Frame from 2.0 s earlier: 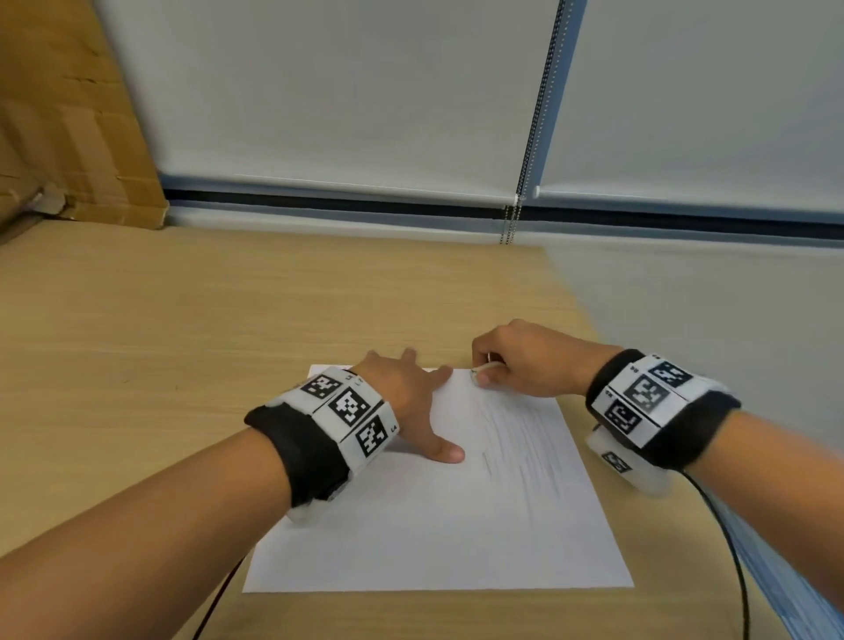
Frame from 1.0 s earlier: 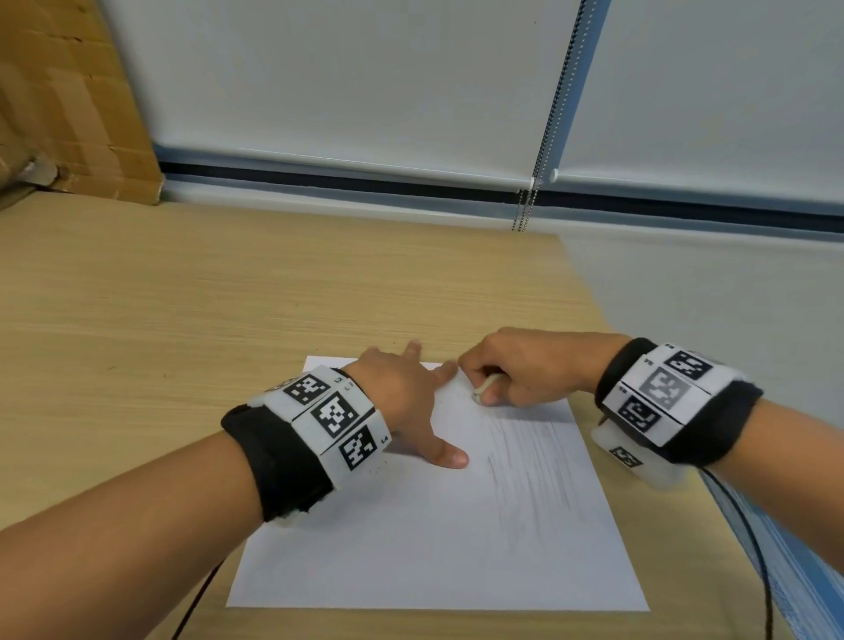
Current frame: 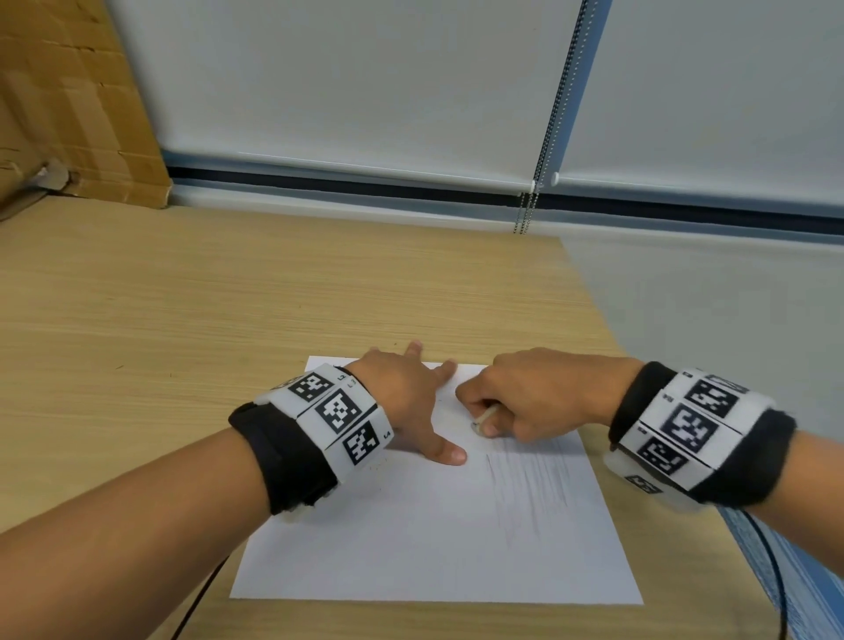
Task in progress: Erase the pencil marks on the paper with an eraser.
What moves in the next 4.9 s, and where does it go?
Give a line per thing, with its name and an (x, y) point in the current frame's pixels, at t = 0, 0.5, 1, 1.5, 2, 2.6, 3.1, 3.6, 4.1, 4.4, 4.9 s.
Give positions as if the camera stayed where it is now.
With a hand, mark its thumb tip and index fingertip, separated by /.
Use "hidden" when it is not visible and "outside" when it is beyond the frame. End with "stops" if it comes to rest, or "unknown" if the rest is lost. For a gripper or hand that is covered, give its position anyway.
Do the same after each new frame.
small white eraser: (483, 417) (481, 385) (501, 433) (492, 450) (489, 442) (501, 471) (489, 503) (494, 513) (492, 460) (504, 482) (495, 468)
right hand: (477, 419)/(500, 413) (478, 385)/(495, 384) (493, 435)/(514, 428) (491, 446)/(511, 445) (484, 443)/(509, 439) (493, 473)/(519, 469) (482, 512)/(508, 506) (486, 519)/(504, 515) (491, 463)/(533, 463) (501, 486)/(545, 481) (499, 466)/(541, 462)

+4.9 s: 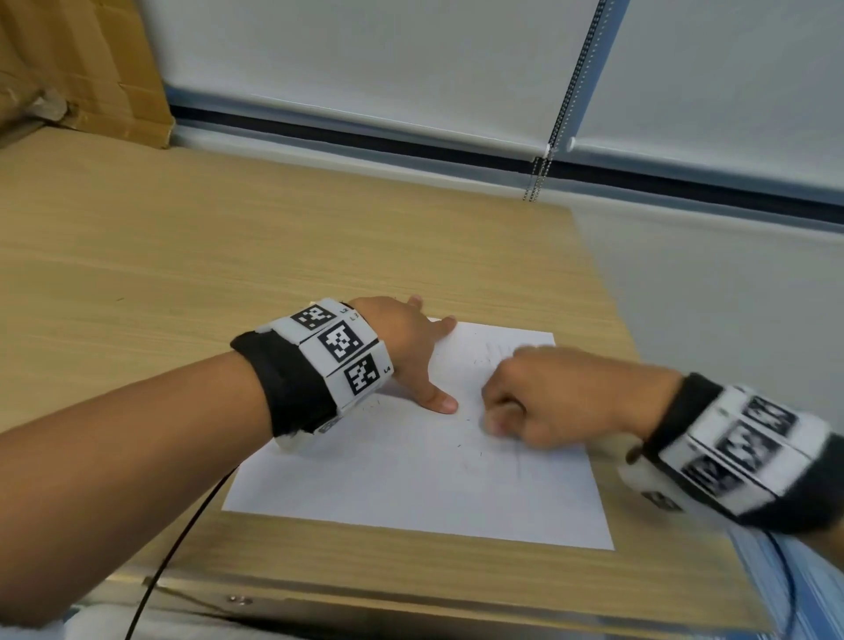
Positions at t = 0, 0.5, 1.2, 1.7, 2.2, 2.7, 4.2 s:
small white eraser: (487, 418) (483, 344) hidden hidden hidden hidden (508, 452)
left hand: (453, 410)/(454, 313) (454, 409)/(454, 315) (454, 409)/(452, 313) (454, 409)/(454, 314) (452, 408)/(452, 314) (453, 410)/(453, 315) (458, 393)/(445, 295)
right hand: (490, 417)/(531, 415) (478, 345)/(512, 353) (480, 338)/(513, 348) (493, 392)/(524, 400) (491, 373)/(516, 380) (479, 406)/(503, 414) (510, 451)/(539, 456)

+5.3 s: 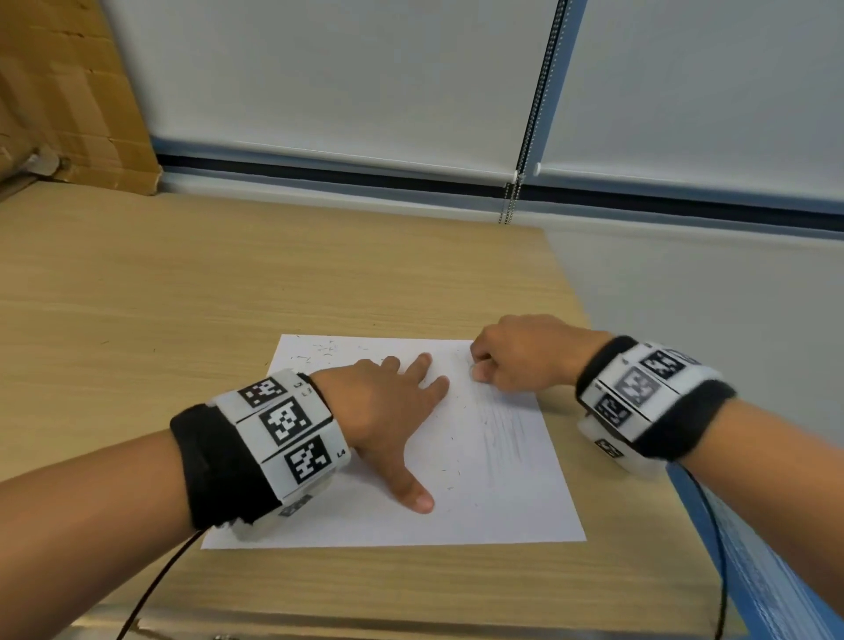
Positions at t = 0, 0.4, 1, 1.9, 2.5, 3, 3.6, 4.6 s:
small white eraser: (476, 368) (471, 357) (454, 352) (468, 368) (482, 443) (480, 426) (485, 437) (479, 398)
left hand: (419, 515)/(449, 377) (444, 439)/(440, 356) (449, 436)/(448, 339) (447, 436)/(446, 340) (447, 438)/(444, 341) (447, 438)/(444, 341) (446, 438)/(455, 345) (456, 467)/(459, 345)
right hand: (472, 367)/(498, 378) (467, 361)/(491, 368) (453, 350)/(472, 356) (466, 367)/(487, 372) (483, 438)/(508, 441) (490, 421)/(507, 425) (491, 434)/(514, 439) (479, 394)/(504, 399)

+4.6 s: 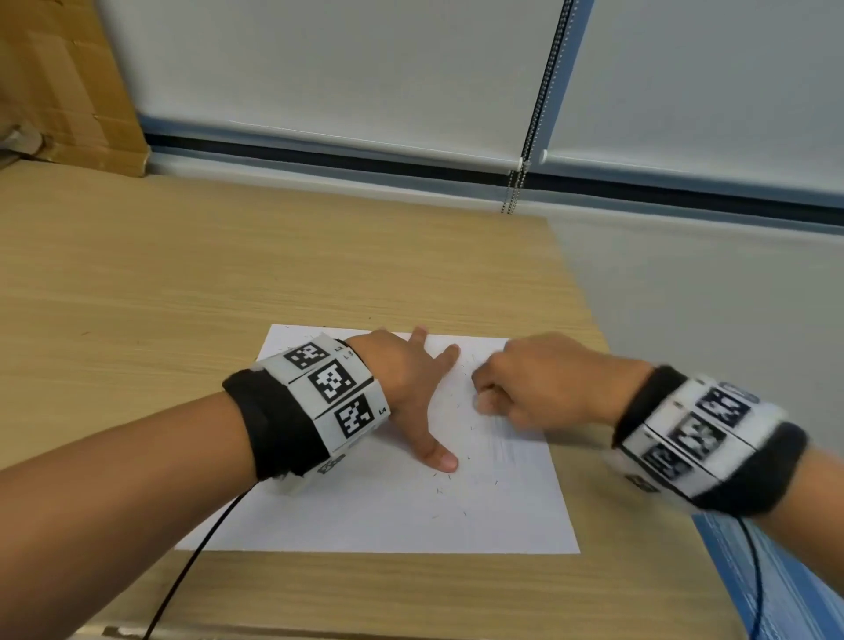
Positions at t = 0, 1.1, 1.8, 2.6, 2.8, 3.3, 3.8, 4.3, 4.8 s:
small white eraser: (479, 399) (486, 430) (479, 370) (489, 420) (484, 387) (488, 460) (491, 429) (485, 371) (489, 353)
right hand: (478, 394)/(504, 400) (486, 423)/(508, 425) (481, 366)/(505, 374) (496, 411)/(517, 413) (490, 381)/(512, 385) (502, 452)/(518, 457) (497, 425)/(520, 426) (489, 367)/(515, 377) (485, 346)/(512, 357)

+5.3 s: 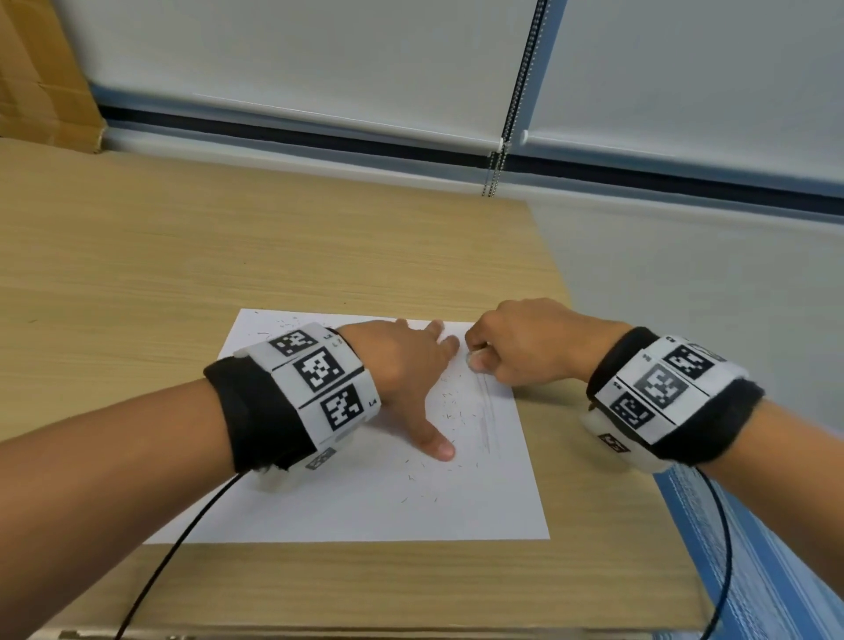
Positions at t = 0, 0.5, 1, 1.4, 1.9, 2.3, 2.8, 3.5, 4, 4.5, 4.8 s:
small white eraser: (472, 356) (459, 389) (473, 343) (471, 357) (484, 388) (470, 381) (471, 422) (481, 436) (492, 441) (499, 457) (491, 426)
left hand: (445, 461)/(457, 338) (445, 458)/(458, 337) (444, 456)/(456, 329) (444, 460)/(469, 335) (442, 460)/(466, 335) (439, 457)/(468, 337) (442, 460)/(470, 340) (446, 459)/(478, 341) (447, 466)/(476, 340) (451, 478)/(478, 338) (452, 478)/(477, 339)
right hand: (471, 360)/(494, 368) (461, 380)/(481, 386) (470, 338)/(495, 347) (475, 352)/(482, 357) (482, 379)/(502, 383) (469, 375)/(486, 381) (483, 412)/(492, 419) (495, 425)/(513, 431) (505, 436)/(525, 442) (504, 449)/(532, 453) (501, 422)/(521, 428)

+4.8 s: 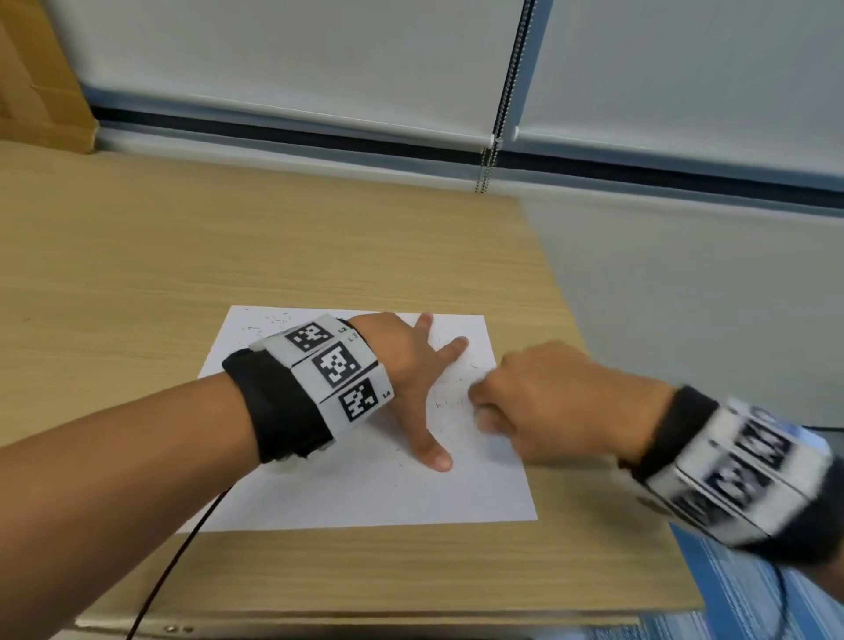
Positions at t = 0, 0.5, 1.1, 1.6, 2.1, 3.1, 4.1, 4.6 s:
white sheet of paper: (353, 410) (353, 410) (353, 410) (353, 410) (353, 410) (353, 410) (353, 410) (340, 388)
small white eraser: (480, 416) (487, 449) (473, 359) (456, 386) (437, 416) (471, 340) hidden hidden
left hand: (442, 467)/(467, 332) (441, 468)/(467, 331) (442, 469)/(476, 333) (444, 467)/(450, 317) (445, 466)/(439, 329) (304, 478)/(310, 375) (288, 483)/(304, 371) (269, 412)/(285, 313)
right hand: (490, 412)/(509, 418) (494, 445)/(520, 448) (474, 356)/(482, 365) (471, 377)/(488, 380) (449, 416)/(466, 423) (469, 334)/(487, 346) (457, 343)/(451, 321) (464, 288)/(463, 290)

